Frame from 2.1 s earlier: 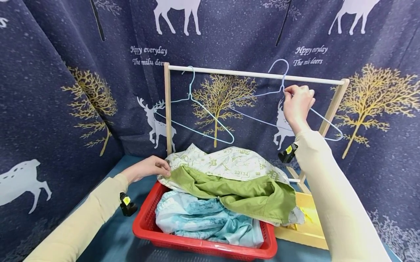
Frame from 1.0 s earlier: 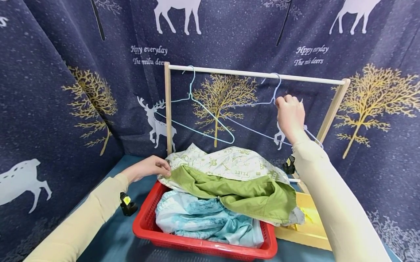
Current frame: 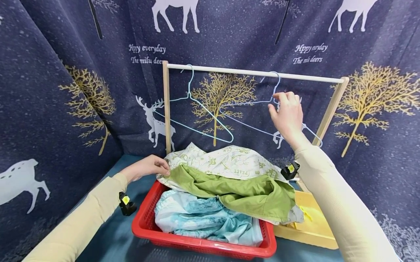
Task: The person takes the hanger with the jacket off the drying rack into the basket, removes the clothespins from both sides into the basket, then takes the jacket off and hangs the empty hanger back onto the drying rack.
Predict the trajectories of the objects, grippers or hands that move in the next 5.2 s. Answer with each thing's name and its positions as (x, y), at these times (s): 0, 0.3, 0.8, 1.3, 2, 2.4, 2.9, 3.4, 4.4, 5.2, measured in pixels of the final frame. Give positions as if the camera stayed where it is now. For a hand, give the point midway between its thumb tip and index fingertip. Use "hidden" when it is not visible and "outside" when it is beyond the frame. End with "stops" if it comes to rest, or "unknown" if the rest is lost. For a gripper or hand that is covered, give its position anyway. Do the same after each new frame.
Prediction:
white and green patterned jacket: (230, 180) (231, 181) (230, 180) (230, 180) (230, 180) (230, 180) (230, 180) (230, 180) (230, 178) (221, 180)
right hand: (273, 100) (275, 103) (276, 119) (283, 143) (286, 175) (286, 185) (282, 199) (284, 198) (279, 171) (236, 156)

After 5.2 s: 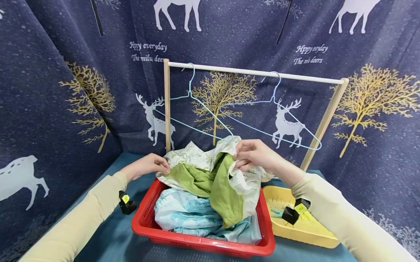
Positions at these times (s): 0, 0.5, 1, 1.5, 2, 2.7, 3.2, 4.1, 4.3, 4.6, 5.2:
left hand: (168, 172) (168, 172) (168, 172) (168, 173) (168, 173) (167, 149) (166, 155) (173, 149) (177, 149) (184, 154) (181, 178)
right hand: (236, 155) (218, 168) (214, 199) (206, 210) (205, 216) stops

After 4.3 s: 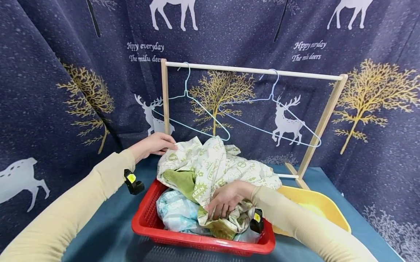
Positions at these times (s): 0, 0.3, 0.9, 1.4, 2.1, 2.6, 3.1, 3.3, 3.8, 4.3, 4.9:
left hand: (176, 149) (182, 154) (179, 177) (180, 203) (192, 208) (191, 215) stops
right hand: (207, 215) (206, 215) (208, 215) (208, 215) (208, 215) (211, 214) (237, 158) (245, 148) (254, 149) (251, 163) (248, 169)

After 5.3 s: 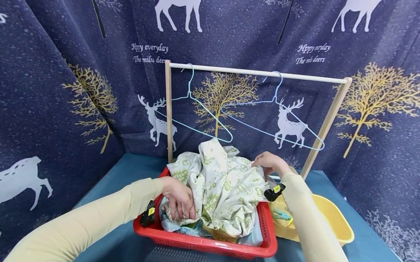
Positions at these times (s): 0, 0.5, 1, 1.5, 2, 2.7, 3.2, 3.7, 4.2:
white and green patterned jacket: (219, 189) (220, 188) (218, 188) (216, 190) (216, 195) stops
left hand: (191, 217) (191, 217) (190, 217) (190, 217) (187, 217) (187, 218) (184, 216) (183, 162) (181, 155)
right hand: (251, 168) (252, 160) (241, 159) (230, 183) (227, 208) (223, 224) (217, 233) (216, 232) (215, 230)

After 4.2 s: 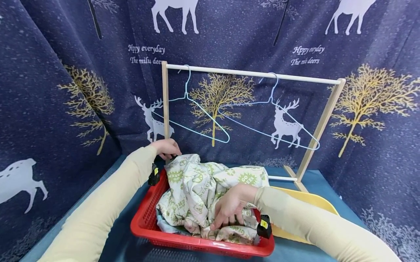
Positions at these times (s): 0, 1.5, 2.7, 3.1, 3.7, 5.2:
left hand: (178, 156) (180, 150) (194, 189) (191, 207) (188, 208) (189, 209)
right hand: (213, 230) (217, 232) (215, 231) (215, 231) (215, 228) (221, 219)

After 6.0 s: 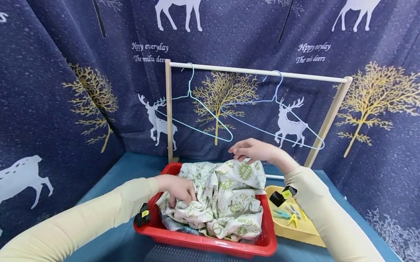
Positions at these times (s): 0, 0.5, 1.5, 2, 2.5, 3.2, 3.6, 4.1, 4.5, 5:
left hand: (192, 205) (190, 207) (188, 209) (190, 199) (199, 160) (206, 158) (211, 162) (208, 160) (203, 170) (192, 185)
right hand: (231, 153) (228, 169) (224, 209) (221, 211) (221, 211) (219, 213) (219, 211) (218, 211) (219, 214) (221, 218)

